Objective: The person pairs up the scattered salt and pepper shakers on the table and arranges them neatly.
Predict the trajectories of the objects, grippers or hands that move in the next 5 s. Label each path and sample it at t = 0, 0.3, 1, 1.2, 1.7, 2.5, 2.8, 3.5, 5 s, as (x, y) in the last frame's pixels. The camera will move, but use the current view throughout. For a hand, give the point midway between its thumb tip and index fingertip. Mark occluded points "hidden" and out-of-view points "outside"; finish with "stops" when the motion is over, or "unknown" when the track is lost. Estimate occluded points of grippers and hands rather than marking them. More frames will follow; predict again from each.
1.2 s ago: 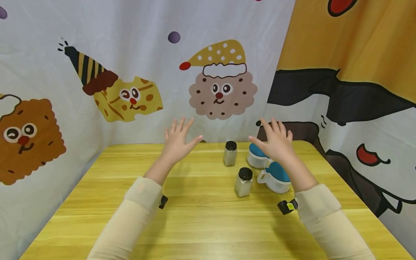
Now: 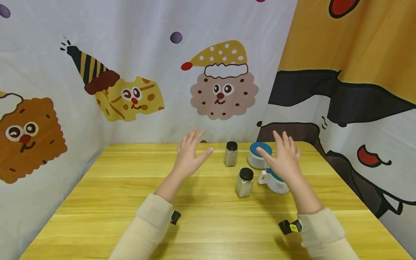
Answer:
right hand: (268, 139) (269, 144) (273, 150) (275, 151) (278, 155) (280, 161) (282, 162) (282, 164) (285, 168)

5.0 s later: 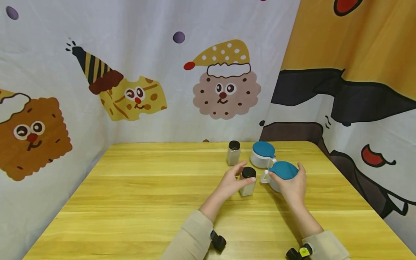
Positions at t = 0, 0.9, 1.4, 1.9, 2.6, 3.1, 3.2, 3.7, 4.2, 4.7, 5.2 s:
glass shaker with black cap: (247, 182) (247, 182) (247, 182) (247, 182) (246, 181) (244, 179) (243, 178) (242, 177) (241, 176) stops
white seasoning jar with blue lid: (282, 177) (283, 177) (282, 177) (282, 177) (282, 176) (282, 175) (281, 174) (280, 174) (279, 173) (277, 172) (275, 172)
left hand: (253, 169) (255, 171) (255, 172) (255, 173) (253, 172) (251, 171) (250, 170) (248, 168) (248, 167) (248, 166) (244, 165)

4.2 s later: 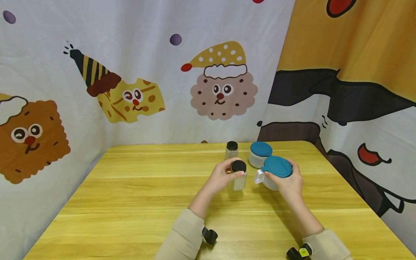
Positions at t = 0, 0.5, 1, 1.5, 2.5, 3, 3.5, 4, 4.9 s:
glass shaker with black cap: (239, 176) (238, 175) (236, 174) (233, 174) (224, 175) (218, 175) (212, 176) (206, 177) (196, 179)
white seasoning jar with blue lid: (276, 173) (274, 172) (272, 172) (269, 172) (262, 174) (254, 176) (247, 177) (240, 176) (230, 178)
left hand: (245, 167) (245, 166) (241, 165) (238, 164) (229, 166) (223, 168) (216, 169) (211, 170) (201, 173)

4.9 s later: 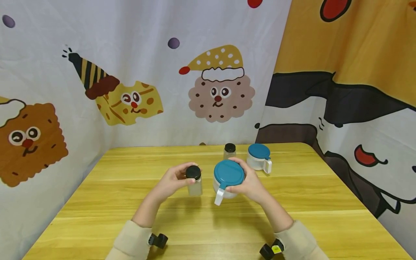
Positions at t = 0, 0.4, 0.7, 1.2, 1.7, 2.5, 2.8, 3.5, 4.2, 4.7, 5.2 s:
glass shaker with black cap: (194, 181) (188, 182) (185, 182) (178, 186) (174, 187) (164, 189) (162, 190) (159, 192) (157, 193) stops
white seasoning jar with blue lid: (228, 179) (224, 180) (220, 181) (215, 182) (211, 183) (203, 188) (200, 189) (193, 192) (188, 195) (185, 196) (184, 198)
left hand: (199, 175) (192, 175) (189, 176) (183, 179) (178, 180) (167, 183) (164, 184) (162, 186) (159, 187) stops
right hand: (228, 173) (223, 174) (219, 175) (215, 177) (210, 178) (201, 183) (198, 184) (192, 188) (186, 191) (183, 192) (183, 193)

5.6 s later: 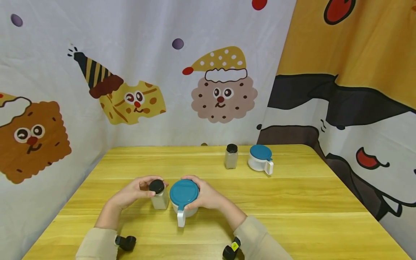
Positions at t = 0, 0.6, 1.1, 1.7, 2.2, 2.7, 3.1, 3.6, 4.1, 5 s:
right hand: (183, 194) (181, 194) (182, 193) (183, 192) (182, 191) (184, 189) (186, 185) (190, 181) (192, 178) (201, 172)

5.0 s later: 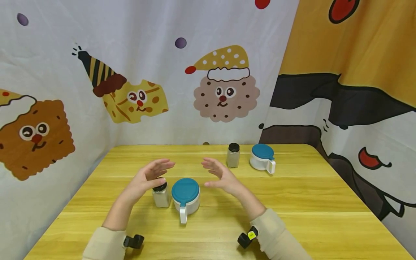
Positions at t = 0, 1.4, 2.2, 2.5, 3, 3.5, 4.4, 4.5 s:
left hand: (168, 170) (185, 172) (197, 167) (201, 164) (204, 160) (211, 158) (221, 153) (221, 153)
right hand: (203, 170) (223, 166) (233, 162) (236, 160) (242, 155) (248, 152) (255, 148) (256, 147)

